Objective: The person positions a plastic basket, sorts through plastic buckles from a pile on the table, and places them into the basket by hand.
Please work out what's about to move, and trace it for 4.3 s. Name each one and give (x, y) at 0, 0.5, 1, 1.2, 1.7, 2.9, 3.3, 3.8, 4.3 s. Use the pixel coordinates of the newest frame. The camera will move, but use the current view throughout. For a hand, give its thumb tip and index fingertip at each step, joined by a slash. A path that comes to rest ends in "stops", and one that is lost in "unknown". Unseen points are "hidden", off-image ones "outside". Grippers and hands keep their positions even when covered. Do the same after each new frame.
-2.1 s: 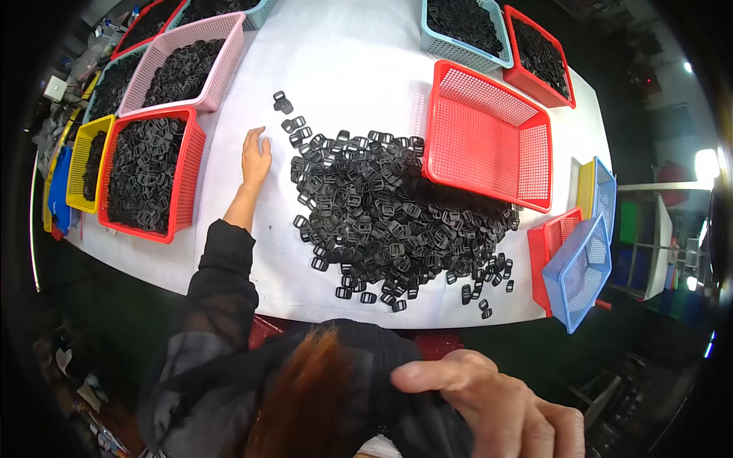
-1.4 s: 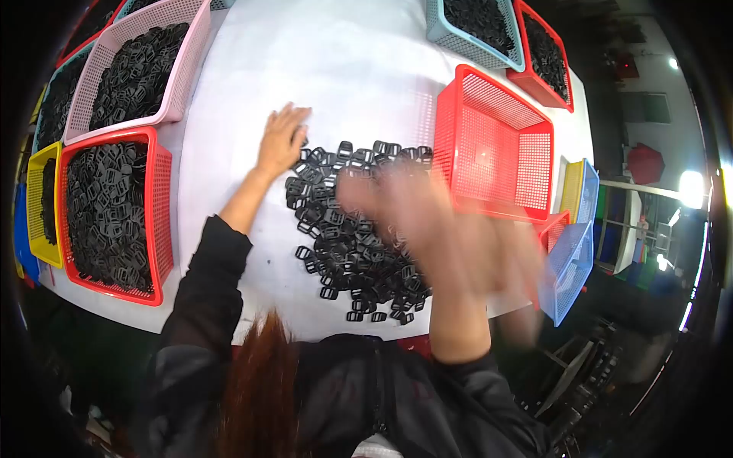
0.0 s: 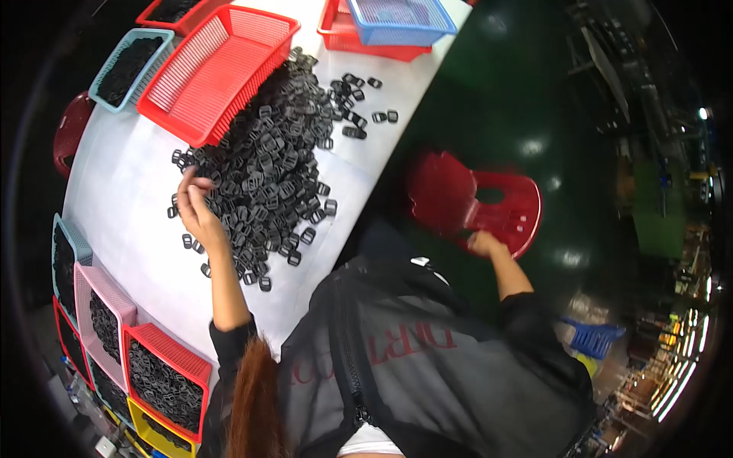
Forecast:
blue plastic basket: (399, 16) (399, 16) (399, 16) (399, 16) (359, 6) (409, 161) stops
small red basket: (361, 34) (361, 34) (361, 34) (361, 34) (361, 34) (361, 34) (361, 34) (361, 34) (385, 14)
dark red plastic chair: (472, 206) (386, 4) hidden hidden hidden hidden hidden hidden hidden
left hand: (192, 186)/(193, 170) (458, 37)/(540, 34) (432, 112)/(437, 117) (438, 145)/(435, 140) (468, 171)/(440, 148) (411, 202)/(402, 205) (397, 145)/(394, 141) (370, 118)/(367, 108) (365, 99)/(363, 89)
right hand: (467, 243)/(467, 242) (477, 3)/outside (359, 89)/(349, 88) (435, 62)/(439, 62) outside (450, 129)/(442, 118) (419, 117)/(411, 109) (384, 92)/(376, 84) (384, 42)/(374, 35)

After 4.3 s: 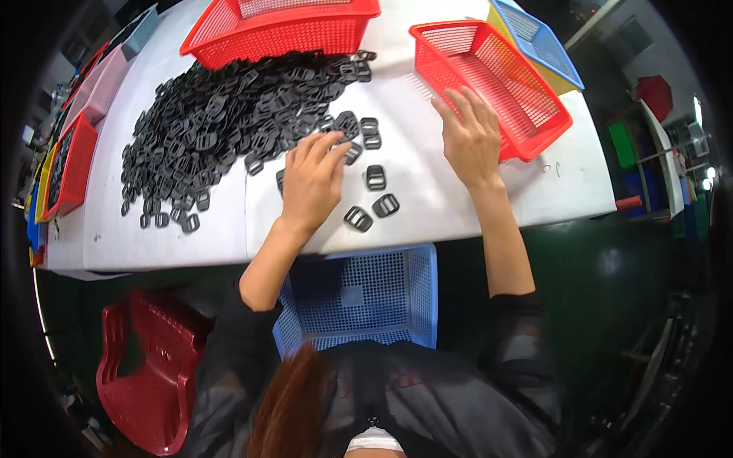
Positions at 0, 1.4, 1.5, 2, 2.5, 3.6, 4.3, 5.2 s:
small red basket: (493, 87) (533, 36) stops
left hand: (336, 163)/(346, 146) (273, 183)/(279, 162) (262, 192)/(264, 171) (288, 193)/(283, 174) (274, 190)/(269, 179) (274, 192)/(273, 179) (315, 186)/(313, 163) (329, 162)/(332, 145)
right hand: (454, 121)/(448, 99) (375, 149)/(370, 130) (385, 151)/(383, 134) (316, 184)/(314, 177) (308, 181)/(312, 171) (353, 195)/(332, 187) (375, 190)/(370, 170) (360, 167)/(353, 145)

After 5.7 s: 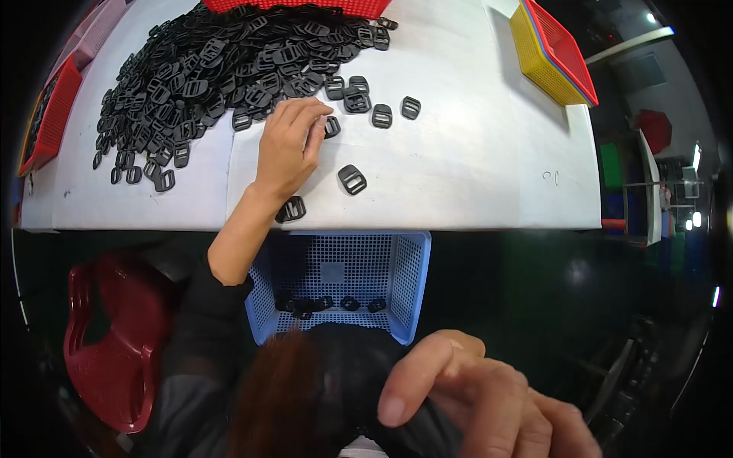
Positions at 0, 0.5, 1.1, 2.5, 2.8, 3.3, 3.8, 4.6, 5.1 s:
left hand: (324, 121)/(328, 111) (321, 153)/(329, 132) (331, 117)/(335, 98) (317, 252)/(327, 229) (178, 200)/(168, 180) (189, 135)/(162, 130) (318, 128)/(293, 103) (327, 193)/(326, 170) (310, 166)/(310, 146)

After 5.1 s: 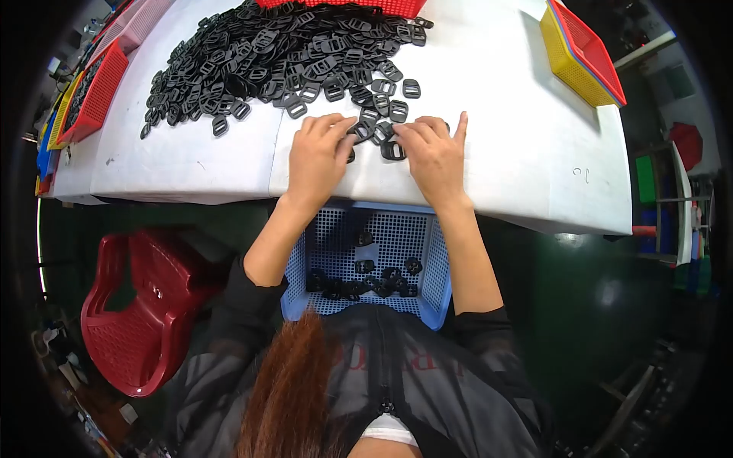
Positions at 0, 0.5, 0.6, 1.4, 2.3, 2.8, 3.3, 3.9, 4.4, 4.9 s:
black plastic buckle: hidden hidden hidden hidden hidden hidden (400, 131) (369, 192) stops
left hand: (352, 140)/(354, 121) (361, 143)/(359, 140) (354, 143)/(352, 134) (338, 148)/(341, 133) (339, 148)/(343, 131) (374, 165)/(373, 159) (363, 119)/(365, 104) (378, 105)/(369, 89) (361, 113)/(367, 101) (373, 122)/(371, 119)
right hand: (402, 140)/(401, 130) (397, 159)/(398, 136) (393, 159)/(395, 138) (427, 166)/(430, 146) (441, 137)/(443, 123) (399, 162)/(403, 154) (389, 120)/(394, 105) (416, 121)/(400, 109) (426, 172)/(407, 154) (377, 82)/(369, 63)

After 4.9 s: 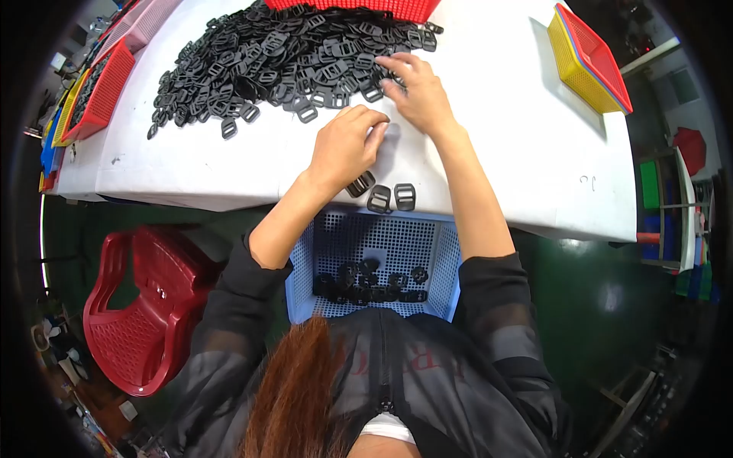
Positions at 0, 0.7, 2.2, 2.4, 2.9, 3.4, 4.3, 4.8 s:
black plastic buckle: hidden hidden hidden hidden hidden (423, 158) (413, 188) (413, 188)
black plastic buckle: hidden hidden hidden hidden hidden (400, 136) (396, 156) (396, 156)
left hand: (385, 129)/(383, 125) (372, 127)/(375, 116) (374, 153)/(377, 142) (346, 186)/(357, 175) (364, 112)/(374, 83) (392, 138)/(398, 121) (355, 117)/(362, 99) (363, 121)/(365, 109)
right hand: (389, 88)/(381, 69) (411, 133)/(408, 121) (401, 148)/(401, 135) (400, 208)/(396, 198) (434, 136)/(429, 119) (420, 158)/(429, 138) (439, 137)/(440, 123) (428, 122)/(429, 108)

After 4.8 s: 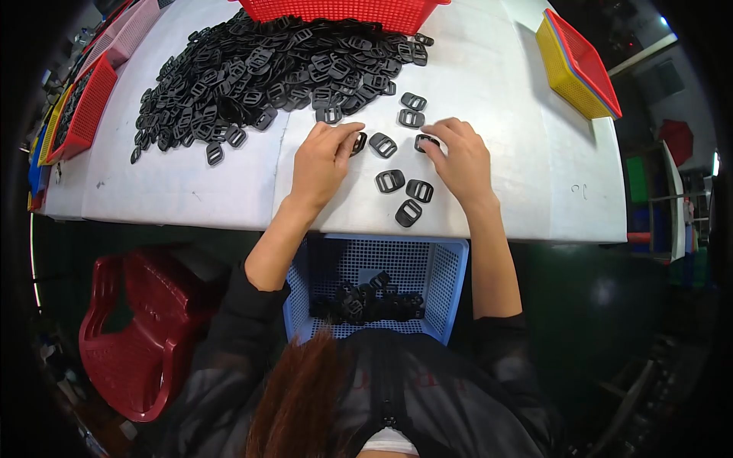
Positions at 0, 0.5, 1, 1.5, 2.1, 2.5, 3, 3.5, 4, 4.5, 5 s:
large red basket: (341, 11) (341, 11) (341, 11) (341, 11) outside (343, 13) stops
black plastic buckle: (413, 102) (408, 98) (381, 140) (381, 140) (381, 140) (381, 140) (381, 140) (381, 140) (398, 199) hidden hidden
left hand: (355, 145)/(356, 131) (332, 132)/(341, 122) (400, 214)/(408, 198) (287, 178)/(294, 158) (325, 99)/(337, 86) (328, 102)/(345, 89) (347, 111)/(362, 104) (370, 160)/(378, 135) (382, 201)/(388, 183) (435, 180)/(439, 155) (432, 217)/(430, 182)
right hand: (422, 143)/(423, 129) (418, 107)/(416, 95) (454, 138)/(456, 125) (346, 215)/(334, 188) (403, 6)/outside (410, 43)/(409, 38) (379, 34)/(377, 31) (421, 121)/(416, 110) (420, 203)/(420, 181) (478, 180)/(480, 172) (448, 172)/(447, 161)

